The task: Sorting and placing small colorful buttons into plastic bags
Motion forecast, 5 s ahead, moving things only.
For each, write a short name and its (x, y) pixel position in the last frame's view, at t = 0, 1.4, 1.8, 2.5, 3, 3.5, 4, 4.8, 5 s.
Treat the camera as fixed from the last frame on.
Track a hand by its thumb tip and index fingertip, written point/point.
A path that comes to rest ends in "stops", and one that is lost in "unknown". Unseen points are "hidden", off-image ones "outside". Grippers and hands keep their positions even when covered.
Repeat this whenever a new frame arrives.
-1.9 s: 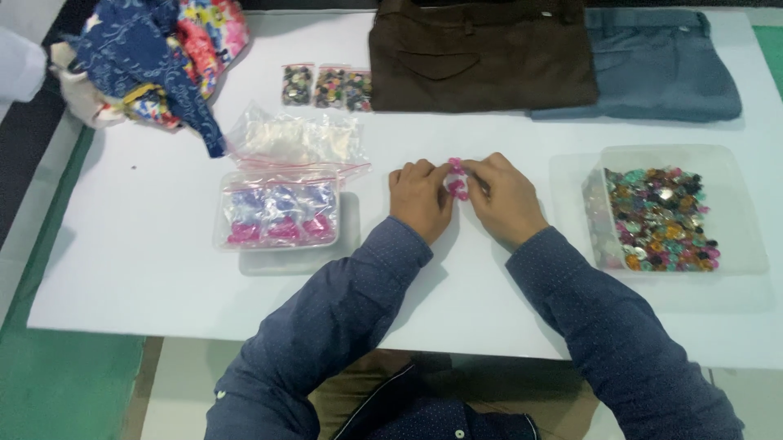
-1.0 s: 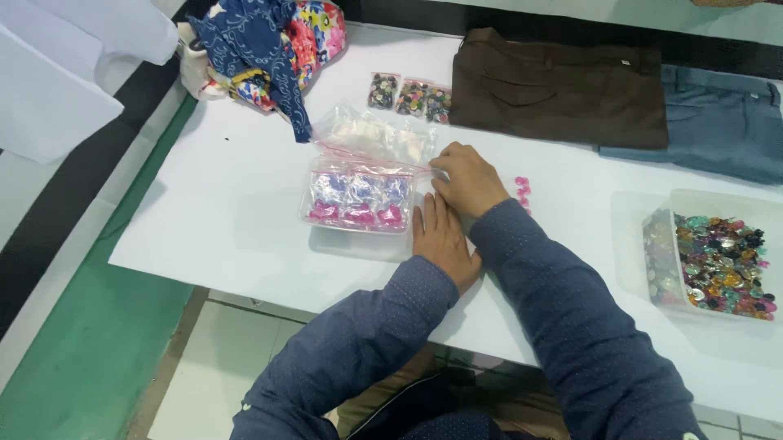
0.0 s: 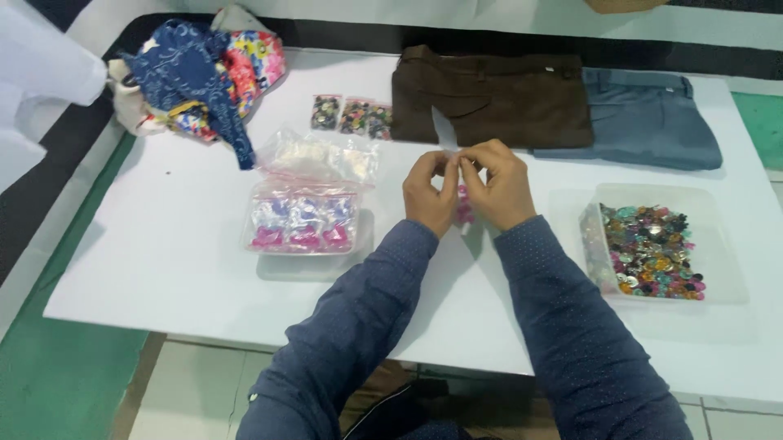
small clear zip bag: (445, 132) (451, 166) (455, 167) (451, 171) (440, 165) (441, 167) (442, 167) stops
left hand: (457, 158)/(453, 159) (453, 186)/(452, 128) (464, 180)/(463, 139) (466, 179)/(457, 148) (456, 170)/(443, 143) (459, 172)/(444, 144) (459, 173)/(444, 144) (468, 176)/(452, 144) (466, 174)/(451, 144)
right hand: (465, 161)/(455, 159) (457, 155)/(458, 154) (464, 159)/(466, 156) (473, 149)/(471, 153) (470, 186)/(460, 177) (466, 185)/(460, 177) (468, 184)/(462, 176) (463, 147)/(465, 137) (466, 151)/(465, 139)

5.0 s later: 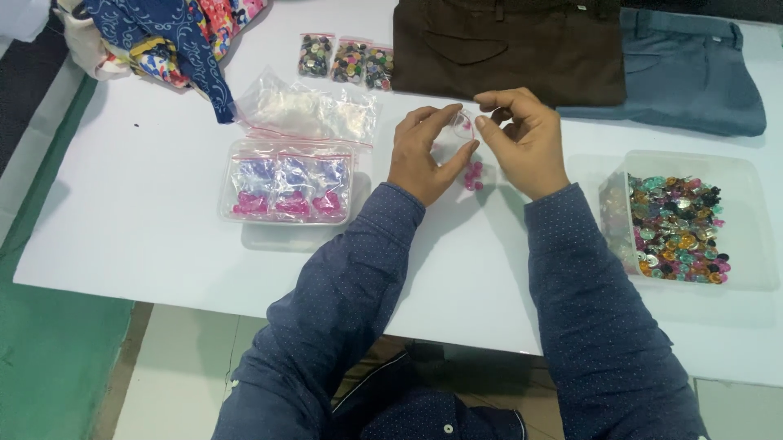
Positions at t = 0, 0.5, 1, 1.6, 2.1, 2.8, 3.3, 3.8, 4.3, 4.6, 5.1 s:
small clear zip bag: (454, 136) (447, 133) (451, 135) (453, 135) (455, 134) (469, 143) (450, 129) (469, 138) (472, 148) (476, 171) (465, 164)
bunch of pink buttons: (473, 176) (473, 179) (469, 180) (469, 180) (443, 150) (460, 152) (441, 141) (456, 144) (457, 165) (475, 190) (479, 180)
left hand: (476, 143)/(459, 106) (471, 137)/(452, 101) (472, 142)/(453, 104) (474, 141)/(457, 103) (476, 138)/(459, 104) (493, 151)/(480, 110) (472, 135)/(452, 99) (490, 146)/(474, 106) (489, 159)/(479, 100) (464, 157)/(462, 150) (452, 161)/(448, 155)
right hand: (477, 116)/(478, 101) (487, 171)/(468, 161) (486, 130)/(487, 116) (482, 159)/(481, 149) (474, 191)/(476, 181) (487, 127)/(495, 112) (463, 175)/(460, 170) (497, 119)/(499, 110) (481, 141)/(480, 138) (488, 150)/(490, 131) (468, 175)/(476, 180)

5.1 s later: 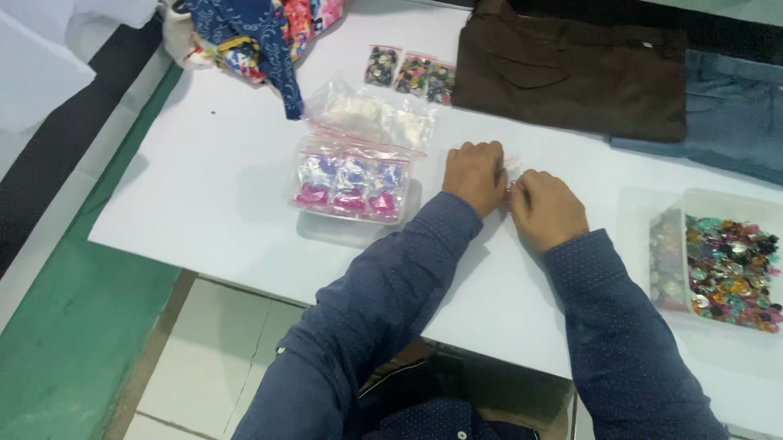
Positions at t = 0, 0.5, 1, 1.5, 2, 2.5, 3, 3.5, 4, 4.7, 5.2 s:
small clear zip bag: (510, 178) (521, 170) (416, 173) (381, 182) (380, 184) (390, 184) stops
bunch of pink buttons: (526, 194) (533, 184) (427, 158) (388, 169) (384, 174) (394, 176) stops
left hand: (500, 173)/(497, 167) (507, 167)/(507, 141) (399, 196)/(397, 185) (386, 207)/(378, 194) (400, 222)/(385, 203) (511, 249)/(516, 217) (650, 256)/(674, 244) (710, 252)/(742, 236) (699, 243)/(707, 240) (702, 230)/(717, 233) (707, 231)/(725, 231)
right hand: (514, 188)/(521, 194) (518, 190)/(522, 183) (420, 149)/(428, 129) (393, 163)/(396, 160) (394, 179)/(392, 169) (542, 225)/(547, 209) (734, 284)/(729, 254) (722, 297)/(696, 272) (736, 252)/(731, 228) (750, 273)/(735, 272) (720, 245)/(719, 229)

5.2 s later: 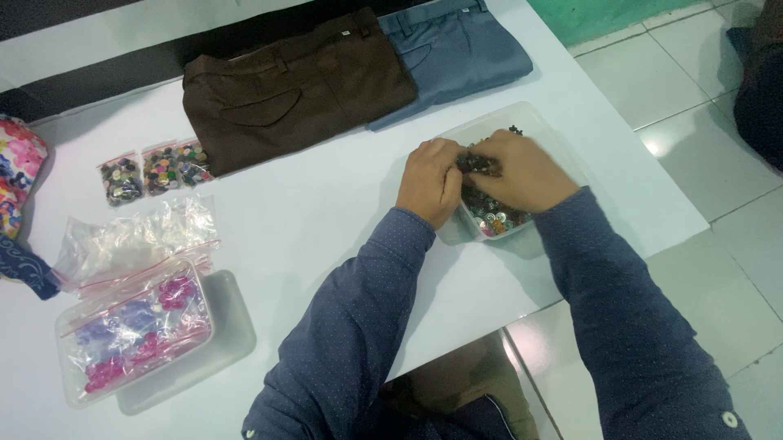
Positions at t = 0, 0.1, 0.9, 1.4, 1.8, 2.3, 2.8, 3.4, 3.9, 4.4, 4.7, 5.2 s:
left hand: (454, 167)/(467, 157) (451, 167)/(468, 158) (479, 159)/(482, 141) (469, 163)/(472, 153) (468, 163)/(472, 153) (468, 162)/(472, 152) (467, 161)/(471, 151) (461, 168)/(467, 166) (465, 165)/(469, 161) (472, 160)/(479, 152) (469, 157)/(474, 150) (467, 159)/(471, 149)
right hand: (471, 171)/(465, 157) (476, 172)/(470, 159) (485, 152)/(479, 150) (499, 171)/(492, 157) (516, 157)/(510, 145) (519, 154)/(508, 137) (513, 162)/(500, 150) (506, 169)/(489, 156) (488, 172)/(482, 158) (498, 166)/(490, 152) (511, 160)/(505, 147) (497, 160)/(491, 149)

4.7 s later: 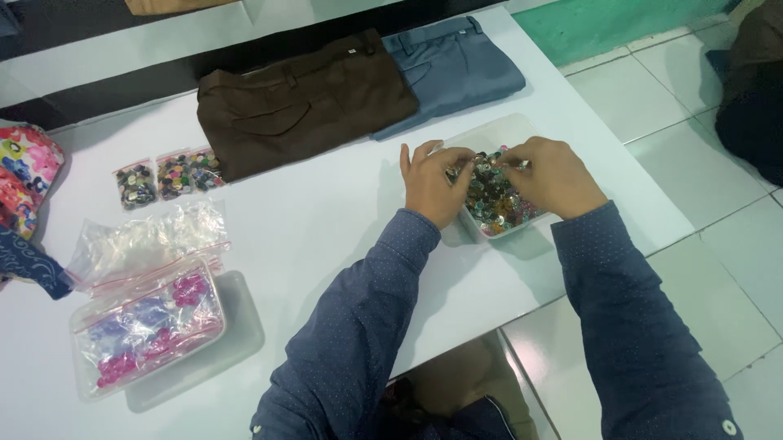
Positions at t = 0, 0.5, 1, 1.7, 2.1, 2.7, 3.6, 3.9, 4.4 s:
pink button: hidden hidden (468, 164) (335, 199) stops
pink button: hidden hidden (459, 163) hidden hidden (314, 198) (323, 205) stops
left hand: (469, 165)/(475, 159) (467, 167)/(472, 159) (460, 164)/(459, 155) (321, 212)/(318, 204) (322, 211)/(320, 205) (318, 208)/(308, 192) (314, 206)/(308, 194) (321, 214)/(312, 197) (383, 204)/(393, 188)
right hand: (509, 168)/(503, 157) (496, 169)/(490, 159) (479, 167)/(472, 157) (341, 205)/(334, 199) (333, 211)/(328, 198) (333, 205)/(326, 185) (326, 205)/(321, 190) (336, 212)/(328, 190) (505, 182)/(506, 178)

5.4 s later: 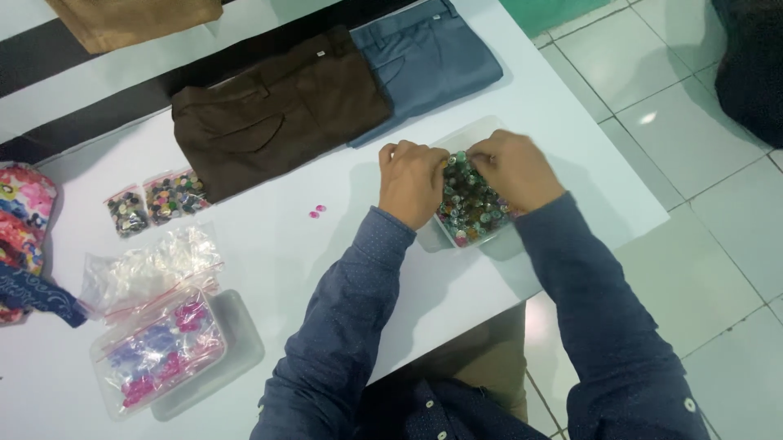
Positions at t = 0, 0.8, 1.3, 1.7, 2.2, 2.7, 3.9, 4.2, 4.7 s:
pink button: hidden hidden hidden (468, 171) (366, 198) (311, 227) (311, 227) (311, 228) hidden
left hand: (438, 166)/(445, 160) (463, 174)/(468, 164) (459, 184)/(465, 176) (459, 183)/(464, 169) (360, 208)/(363, 194) (310, 236)/(308, 230) (302, 236)/(295, 221) (307, 237)/(298, 223) (353, 238)/(357, 224)
right hand: (477, 156)/(468, 151) (492, 171)/(486, 159) (497, 182)/(484, 172) (475, 181)/(463, 169) (371, 200)/(356, 191) (318, 232)/(313, 226) (315, 221)/(311, 214) (313, 228)/(311, 220) (406, 251)/(397, 240)

